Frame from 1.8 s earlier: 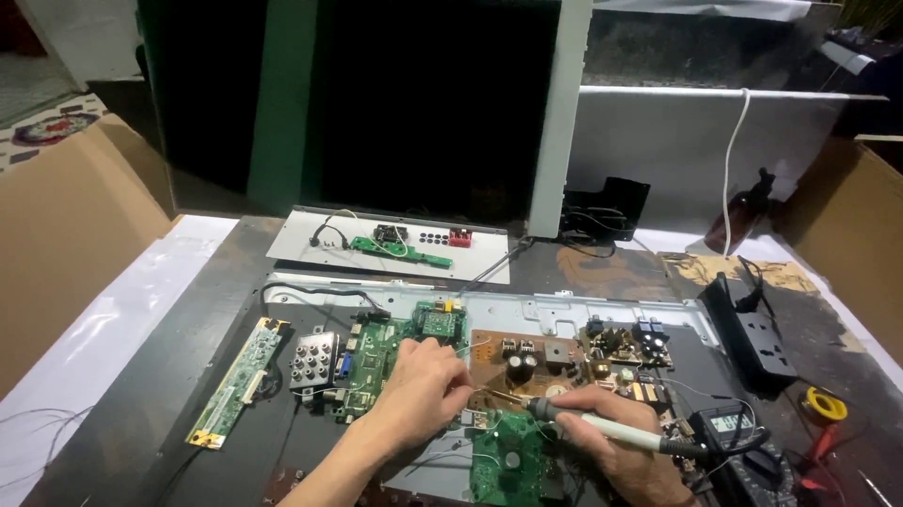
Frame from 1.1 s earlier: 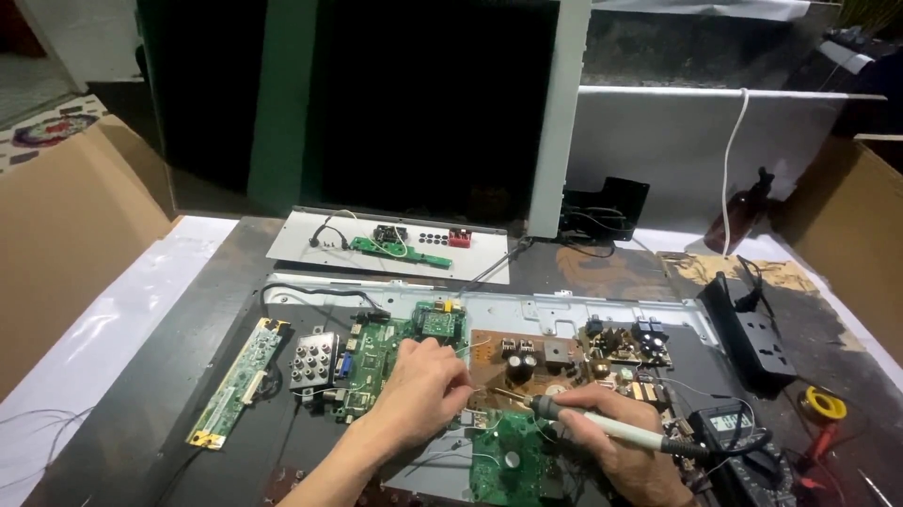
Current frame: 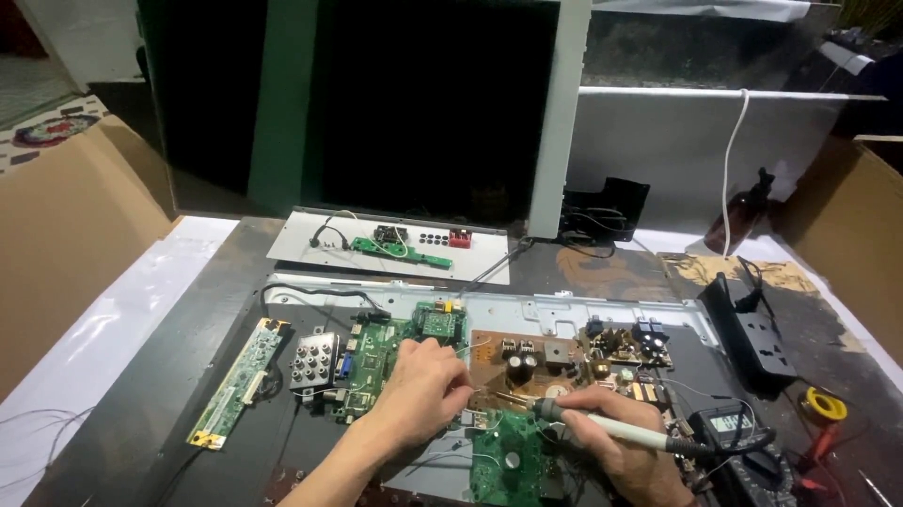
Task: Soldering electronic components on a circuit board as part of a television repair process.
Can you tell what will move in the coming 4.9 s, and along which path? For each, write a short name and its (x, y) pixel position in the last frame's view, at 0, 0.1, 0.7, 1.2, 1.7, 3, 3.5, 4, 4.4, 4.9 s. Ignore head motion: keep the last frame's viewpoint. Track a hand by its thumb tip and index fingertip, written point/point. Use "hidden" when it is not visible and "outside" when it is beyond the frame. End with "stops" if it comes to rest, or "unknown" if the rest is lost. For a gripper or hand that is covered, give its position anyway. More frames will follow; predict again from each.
soldering iron with white and grey handle: (597, 421) (597, 422) (598, 421) (598, 421) (597, 421) (597, 421) (593, 422) (614, 381) (598, 331) (584, 339)
left hand: (468, 384)/(461, 400) (468, 384)/(461, 401) (469, 385)/(461, 401) (469, 386)/(459, 401) (469, 385)/(460, 401) (469, 385)/(460, 400) (469, 384)/(460, 402) (475, 362)/(472, 357) (491, 348)/(481, 346) (473, 337)/(464, 349)
right hand: (569, 415)/(555, 408) (569, 415)/(556, 407) (570, 415)/(556, 408) (570, 412)/(557, 406) (570, 414)/(557, 406) (571, 414)/(557, 405) (565, 416)/(554, 403) (585, 380)/(576, 364) (569, 325)/(562, 326) (558, 338)/(551, 329)

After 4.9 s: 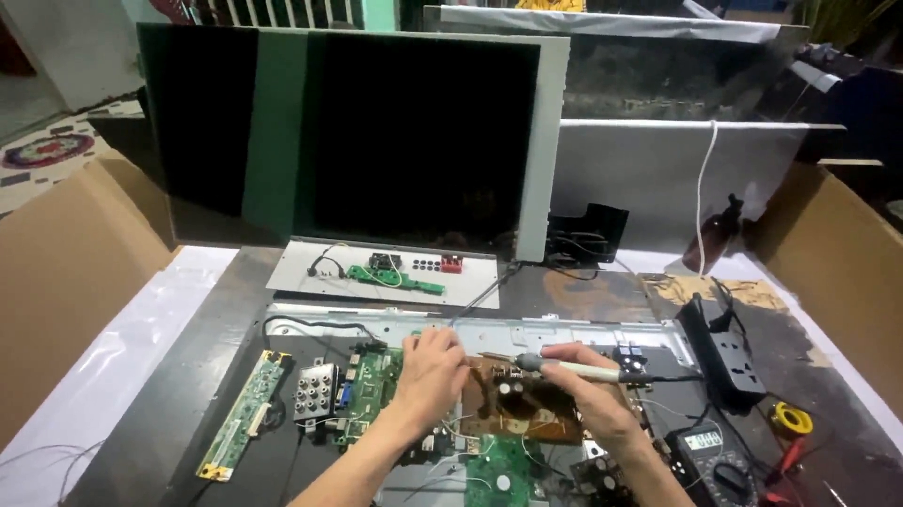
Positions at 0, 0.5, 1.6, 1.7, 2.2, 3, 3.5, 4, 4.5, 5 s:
soldering iron with white and grey handle: (569, 368) (565, 336) (565, 345) (565, 345) (565, 347) (549, 363) (547, 371) stops
right hand: (545, 367)/(538, 358) (534, 339)/(534, 338) (544, 338)/(539, 345) (544, 338)/(535, 347) (533, 349)/(532, 350) (517, 366)/(517, 367) (513, 373)/(512, 374) stops

